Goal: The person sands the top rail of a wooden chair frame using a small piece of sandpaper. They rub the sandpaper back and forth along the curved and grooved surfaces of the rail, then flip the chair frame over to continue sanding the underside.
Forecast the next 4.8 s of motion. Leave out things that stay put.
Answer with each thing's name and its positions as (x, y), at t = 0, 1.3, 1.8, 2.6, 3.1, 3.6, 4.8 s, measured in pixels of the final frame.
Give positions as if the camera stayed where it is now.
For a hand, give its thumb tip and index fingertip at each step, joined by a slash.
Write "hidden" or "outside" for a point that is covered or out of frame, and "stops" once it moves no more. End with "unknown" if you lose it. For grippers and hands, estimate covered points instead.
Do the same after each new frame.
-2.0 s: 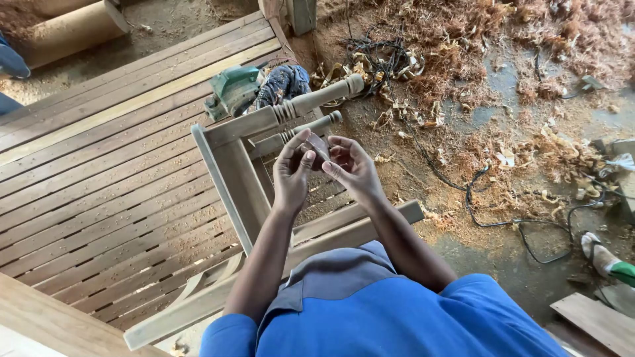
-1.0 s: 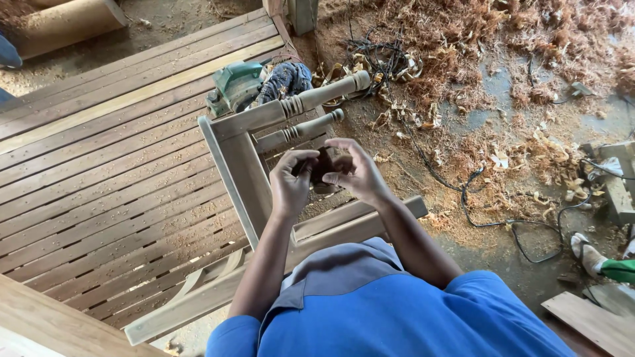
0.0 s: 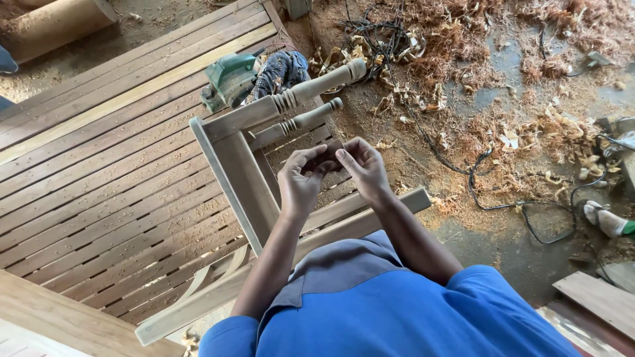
small folded piece of sandpaper: (330, 156) (350, 160) (359, 148) (355, 79) (355, 75) (357, 87) (358, 84)
wooden chair frame: (244, 183) (244, 183) (244, 183) (224, 186) (233, 185) (236, 183) (238, 182)
left hand: (334, 163)/(324, 148) (343, 161)/(344, 154) (350, 144)/(352, 140) (330, 68)/(317, 85) stops
right hand: (339, 152)/(338, 153) (341, 166)/(344, 154) (351, 147)/(352, 145) (351, 79)/(356, 78) (355, 75)/(357, 77) (356, 86)/(356, 86) (359, 85)/(359, 90)

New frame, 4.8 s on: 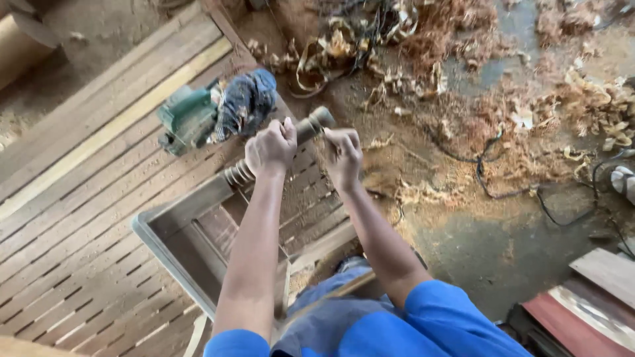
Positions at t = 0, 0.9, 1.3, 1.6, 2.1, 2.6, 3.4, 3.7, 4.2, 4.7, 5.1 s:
small folded piece of sandpaper: (325, 134) (321, 119) (316, 111) (310, 114) (310, 109) (316, 125) (330, 143) (326, 138) stops
right hand: (326, 134)/(327, 141) (316, 117)/(319, 117) (311, 107)/(316, 119) (308, 113)/(311, 114) (304, 110)/(306, 112) (316, 124)/(317, 128) (319, 141)/(324, 141) stops

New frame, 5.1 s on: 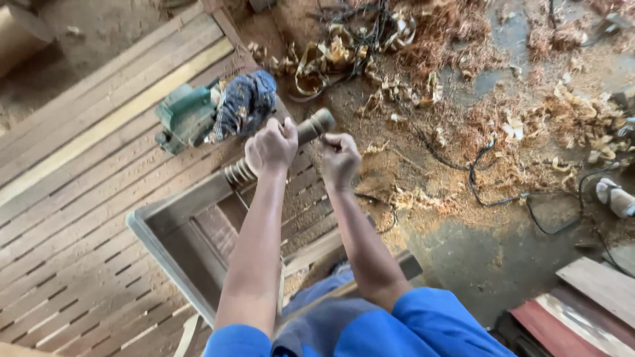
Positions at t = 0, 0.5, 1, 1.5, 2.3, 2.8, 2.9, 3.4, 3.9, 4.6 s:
small folded piece of sandpaper: (326, 143) (327, 142) (323, 134) (324, 149) (337, 154) (337, 182) (338, 188) (320, 193) (322, 184) (328, 133)
left hand: (288, 122)/(281, 137) (287, 123)/(280, 139) (286, 123)/(278, 139) (286, 123)/(279, 140) (281, 129)/(283, 132) (334, 191)/(331, 178) (334, 195)/(332, 185) (323, 190)/(318, 180) (324, 184)/(323, 179) (296, 117)/(285, 134)
right hand: (320, 139)/(325, 142) (324, 137)/(324, 141) (324, 132)/(324, 137) (323, 143)/(323, 146) (323, 154)/(327, 148) (328, 187)/(333, 176) (330, 188)/(334, 180) (324, 194)/(319, 187) (321, 192)/(323, 183) (315, 135)/(322, 135)

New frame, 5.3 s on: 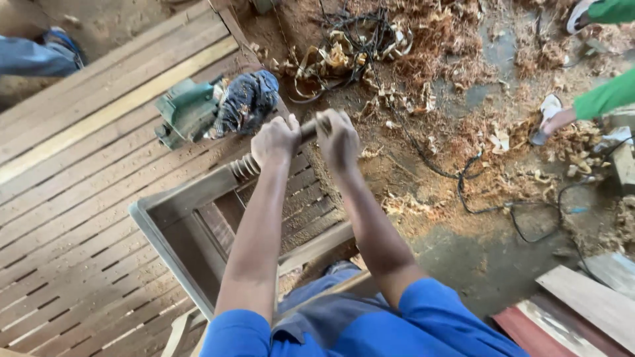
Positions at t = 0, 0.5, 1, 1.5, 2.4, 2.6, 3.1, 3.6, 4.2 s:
small folded piece of sandpaper: (322, 125) (325, 128) (323, 126) (317, 120) (353, 155) (325, 114) (324, 124) (314, 125) (311, 129)
wooden chair frame: (209, 241) (211, 244) (209, 242) (211, 242) (210, 242) (209, 243) (214, 243) (221, 179) (224, 177)
right hand: (317, 121)/(319, 124) (316, 128)/(323, 129) (318, 126)/(324, 125) (309, 120)/(319, 125) (345, 149)/(343, 150) (316, 115)/(327, 115) (318, 125)/(325, 130) (314, 128)/(319, 130) (314, 133)/(316, 143)

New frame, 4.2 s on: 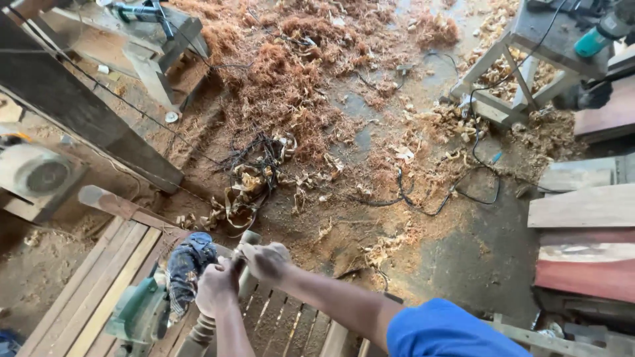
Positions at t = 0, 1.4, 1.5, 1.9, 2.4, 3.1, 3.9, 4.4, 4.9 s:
small folded piece of sandpaper: (239, 254) (246, 249) (236, 245) (230, 247) (307, 259) (239, 229) (234, 239) stops
wooden chair frame: (193, 349) outside outside outside outside outside outside outside outside
left hand: (223, 258)/(227, 282) (225, 258)/(230, 270) (224, 258)/(229, 271) (222, 260)/(226, 270) (257, 248)/(242, 244) (233, 292)/(221, 287) (233, 288)/(225, 287) (227, 292)/(224, 289) (222, 296)/(222, 292)
right hand: (243, 256)/(250, 261) (251, 255)/(252, 250) (239, 249)/(241, 244) (233, 251)/(236, 248) (306, 263)/(298, 259) (236, 238)/(244, 233) (241, 244)/(247, 240) (234, 244)/(241, 245) (243, 249)/(250, 245)

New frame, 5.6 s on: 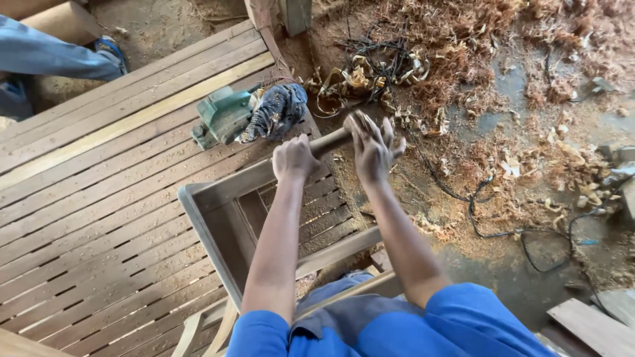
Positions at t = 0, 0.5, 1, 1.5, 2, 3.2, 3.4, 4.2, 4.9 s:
small folded piece of sandpaper: (361, 124) (406, 170) (393, 133) (351, 110) (341, 110) hidden hidden (349, 115) hidden
left hand: (309, 156)/(304, 152) (372, 142)/(355, 125) (317, 166)/(310, 143) (303, 166)/(290, 156) (309, 165)/(289, 156) (289, 159)/(288, 154) (290, 161)/(287, 157) (296, 161)/(287, 156) (293, 155)/(293, 155)
right hand: (355, 136)/(358, 132) (399, 176)/(400, 177) (382, 128)/(386, 134) (342, 121)/(350, 126) (336, 122)/(345, 125) (340, 117)/(348, 120) (341, 118)/(346, 120) (340, 115)/(345, 120) (338, 124)/(343, 122)

